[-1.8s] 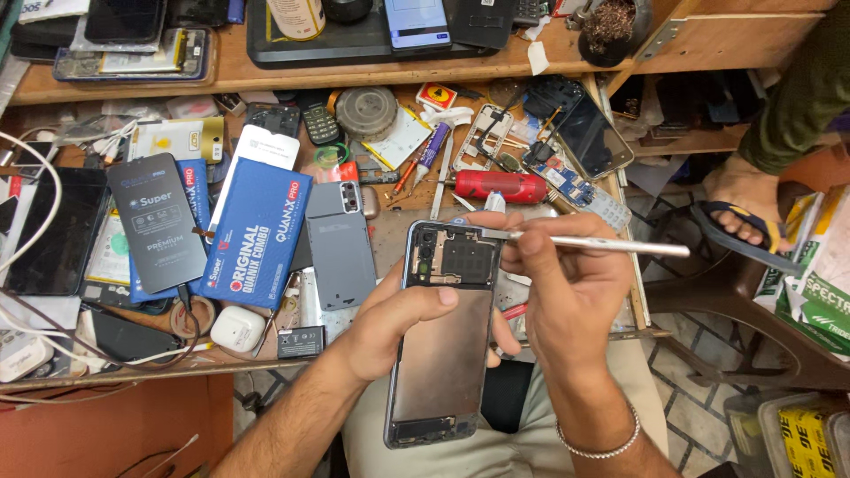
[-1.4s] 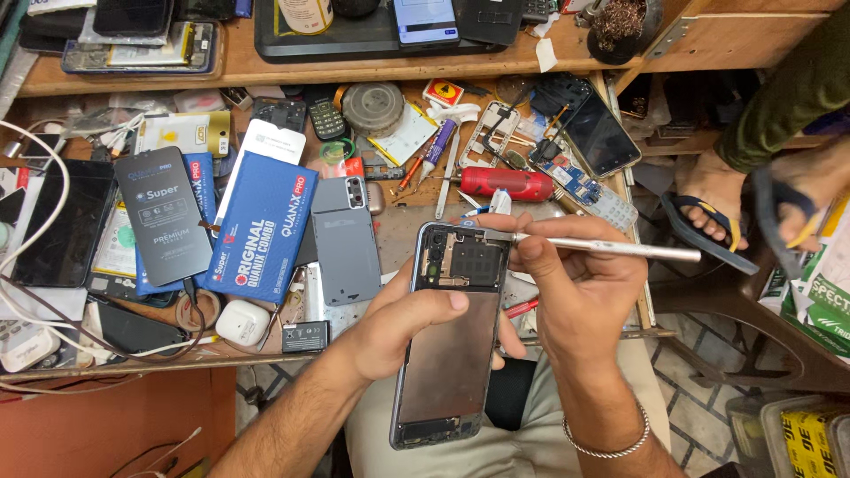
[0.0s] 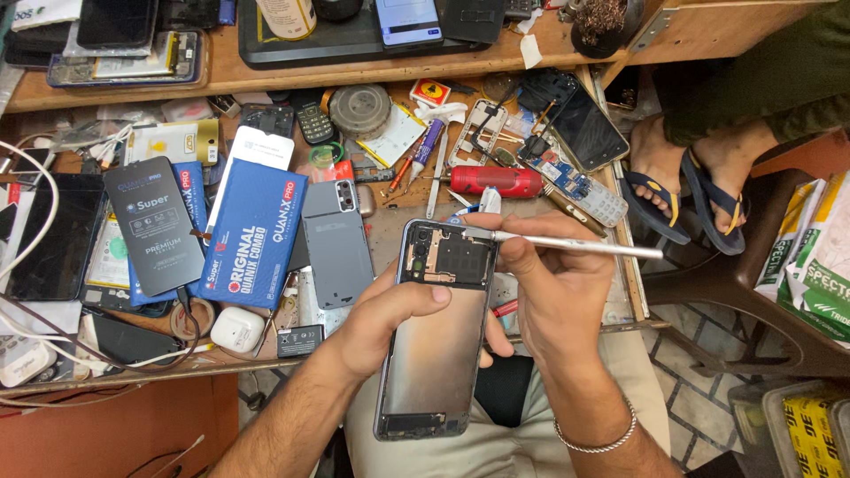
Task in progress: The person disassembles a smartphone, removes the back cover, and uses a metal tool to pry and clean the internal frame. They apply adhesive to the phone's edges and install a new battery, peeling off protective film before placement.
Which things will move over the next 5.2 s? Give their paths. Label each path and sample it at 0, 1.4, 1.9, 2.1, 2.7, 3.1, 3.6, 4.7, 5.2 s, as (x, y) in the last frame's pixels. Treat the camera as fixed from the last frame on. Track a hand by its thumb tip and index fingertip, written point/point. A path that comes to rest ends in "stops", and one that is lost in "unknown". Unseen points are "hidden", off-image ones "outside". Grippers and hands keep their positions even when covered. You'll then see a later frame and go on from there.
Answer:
opened smartphone without back cover: (434, 331) (425, 327) (417, 344) (416, 347) (418, 347) (433, 351) (434, 359) (427, 379) (436, 374)
silver metal craft knife: (563, 244) (589, 242) (643, 260) (641, 295) (615, 277) (606, 294) (594, 292) (618, 305) (619, 306)
left hand: (435, 293)/(484, 227) (426, 286)/(484, 206) (412, 298)/(484, 186) (412, 304)/(488, 198) (416, 304)/(499, 207) (434, 314)/(501, 239) (440, 308)/(489, 233) (432, 348)/(520, 236) (439, 343)/(517, 254)
right hand: (515, 242)/(515, 228) (528, 216)/(526, 233) (588, 243)/(588, 223) (528, 255)/(552, 237) (507, 256)/(534, 236) (511, 273)/(532, 262) (498, 276)/(524, 258) (519, 285)/(543, 270) (516, 286)/(537, 274)

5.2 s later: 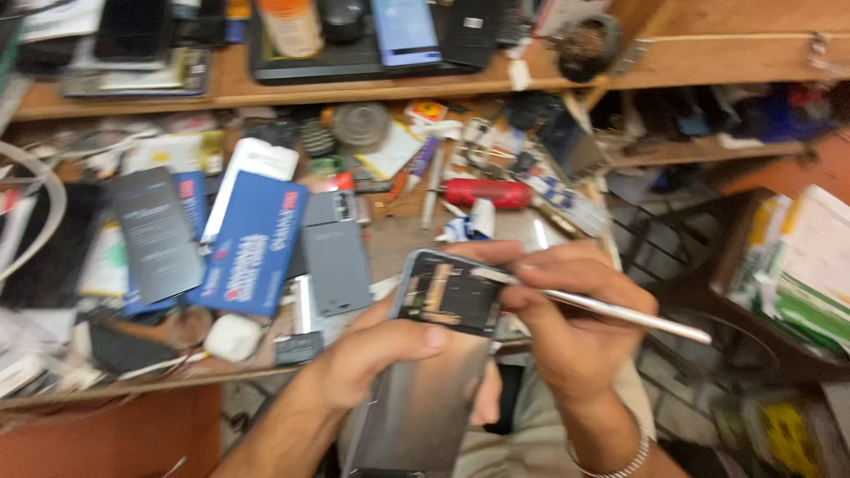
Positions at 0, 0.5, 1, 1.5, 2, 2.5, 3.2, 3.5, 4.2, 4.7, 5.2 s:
opened smartphone without back cover: (428, 369) (445, 360) (434, 383) (444, 383) (443, 374) (448, 372) (426, 350) (429, 357) (420, 367) (417, 373) (423, 369)
silver metal craft knife: (594, 305) (575, 289) (681, 292) (532, 345) (505, 322) (537, 318) (639, 282) (681, 281) (594, 298) (584, 301) (590, 288)
left hand: (431, 337)/(502, 259) (453, 331)/(496, 256) (450, 339)/(503, 232) (476, 342)/(508, 259) (472, 331)/(495, 274) (477, 322)/(500, 259) (432, 298)/(491, 227) (432, 305)/(482, 210) (420, 320)/(490, 235) (425, 327)/(503, 255) (434, 318)/(500, 240)
right hand: (501, 289)/(520, 277) (505, 292)/(521, 276) (602, 269)/(587, 246) (502, 287)/(499, 265) (502, 275)/(510, 265) (505, 272)/(507, 272) (564, 252)/(552, 268) (718, 279)/(609, 254) (518, 289)/(531, 279) (506, 292)/(522, 280) (545, 274)/(536, 255)

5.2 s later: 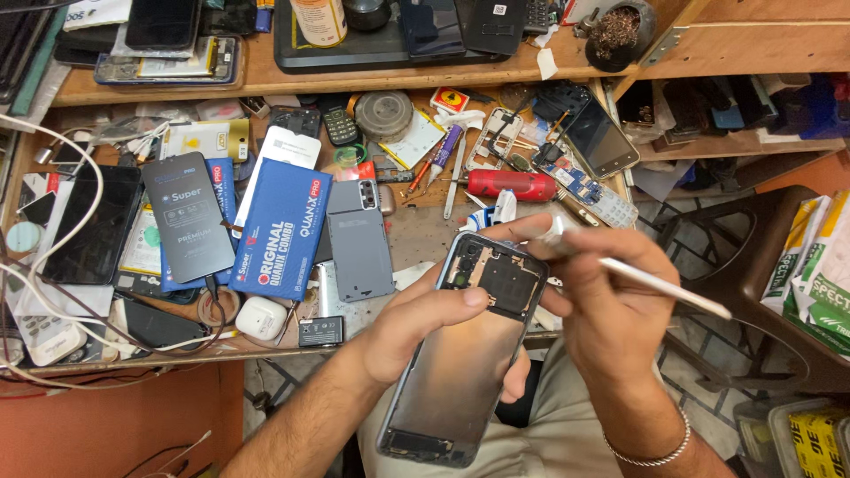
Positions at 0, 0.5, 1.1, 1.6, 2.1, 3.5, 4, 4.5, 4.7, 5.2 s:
opened smartphone without back cover: (461, 349) (465, 358) (462, 337) (471, 353) (478, 355) (481, 355) (475, 361) (475, 359) (471, 342) (467, 329)
silver metal craft knife: (635, 274) (587, 303) (540, 279) (693, 202) (605, 299) (620, 267) (608, 285) (572, 289) (599, 282) (808, 290)
left hand: (475, 298)/(540, 223) (505, 310)/(527, 234) (501, 294)/(518, 288) (519, 311)/(545, 257) (523, 306)/(549, 293) (525, 304)/(551, 254) (515, 312)/(539, 321) (516, 304)/(549, 339) (506, 278)/(558, 321) (474, 285)/(545, 244)
right hand: (586, 258)/(577, 239) (522, 263)/(547, 269) (514, 286)/(523, 248) (657, 175)/(669, 176) (539, 289)/(537, 258) (573, 232)/(567, 225) (529, 279)/(522, 260) (532, 255)/(529, 253) (544, 243)/(547, 258) (728, 254)/(748, 256)

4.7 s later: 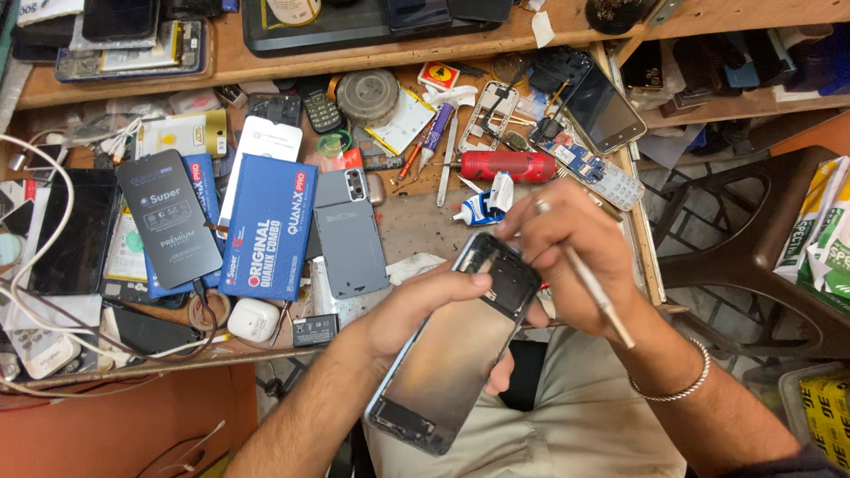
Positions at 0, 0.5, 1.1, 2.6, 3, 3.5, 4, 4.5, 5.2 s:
opened smartphone without back cover: (454, 343) (448, 331) (445, 321) (400, 260) (397, 251) (405, 255) (391, 253) (374, 232) (396, 230)
silver metal craft knife: (584, 275) (807, 272) (825, 243) (504, 399) (516, 396) (478, 418) (399, 441) (602, 348) (491, 276)
left hand: (488, 275)/(545, 316) (450, 287)/(529, 235) (435, 273)/(512, 212) (292, 196)/(411, 159) (298, 206)/(435, 185) (297, 217)/(443, 186) (309, 231)/(427, 170) (339, 209)/(413, 161) (387, 210)/(422, 191)
right hand: (527, 236)/(530, 252) (723, 236)/(743, 237) (792, 229)/(796, 232) (469, 343)/(491, 341) (470, 341)/(503, 338) (430, 367)/(442, 318) (371, 433)/(381, 396) (546, 309)/(537, 290) (504, 221)/(483, 200)

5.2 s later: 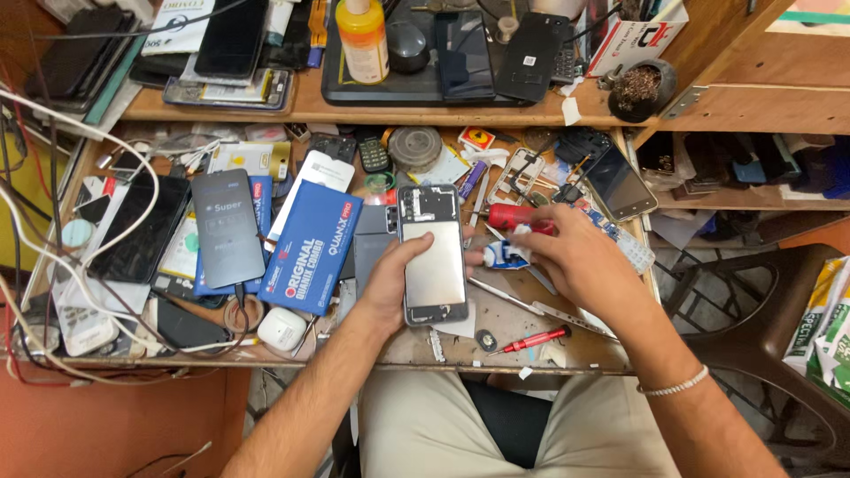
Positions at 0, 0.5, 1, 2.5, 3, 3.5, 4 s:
opened smartphone without back cover: (433, 255) (463, 279) (459, 278) (475, 304) stops
blue and white glue tube: (509, 252) (516, 216) (529, 235) (499, 226) (480, 240) stops
left hand: (429, 235)/(459, 224) (456, 260)/(492, 264) (450, 263)/(493, 270) (478, 282)/(485, 232) stops
right hand: (531, 258)/(515, 236) (529, 243)/(527, 228) (534, 259)/(538, 244) (507, 238)/(507, 223) (478, 251)/(486, 238) (481, 253)/(488, 243) (478, 251)/(490, 244)

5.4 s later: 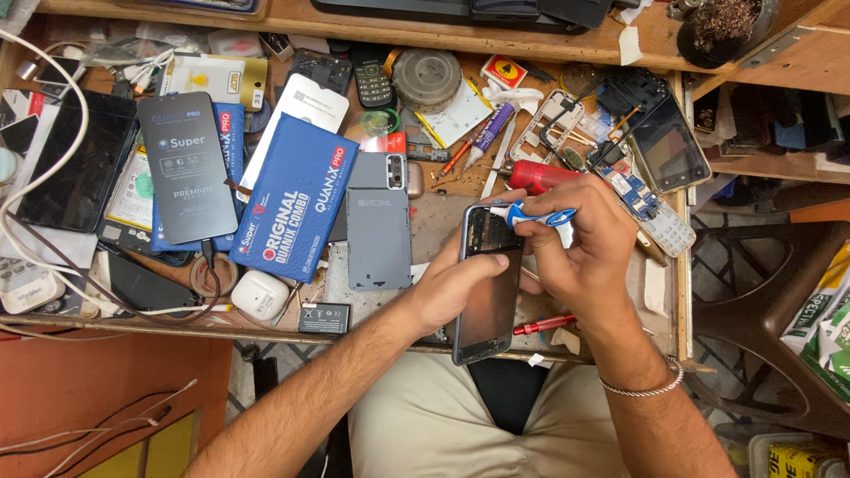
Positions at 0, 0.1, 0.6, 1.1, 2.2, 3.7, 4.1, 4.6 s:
opened smartphone without back cover: (487, 284) (488, 284) (490, 283) (490, 282) (485, 277) (472, 265) (468, 261) (462, 256)
blue and white glue tube: (539, 218) (543, 216) (553, 215) (563, 213) (573, 206) (558, 264) (557, 283) (559, 303)
left hand: (499, 262)/(520, 195) (498, 262)/(519, 194) (500, 260)/(519, 194) (501, 258)/(519, 190) (494, 251)/(509, 185) (474, 237)/(486, 170) (467, 230)/(489, 175) (457, 228)/(471, 161)
right hand: (522, 213)/(537, 211) (523, 213)/(541, 209) (533, 213)/(550, 206) (545, 212)/(561, 202) (555, 204)/(569, 199) (542, 261)/(555, 256) (545, 279)/(553, 274) (547, 299)/(552, 295)

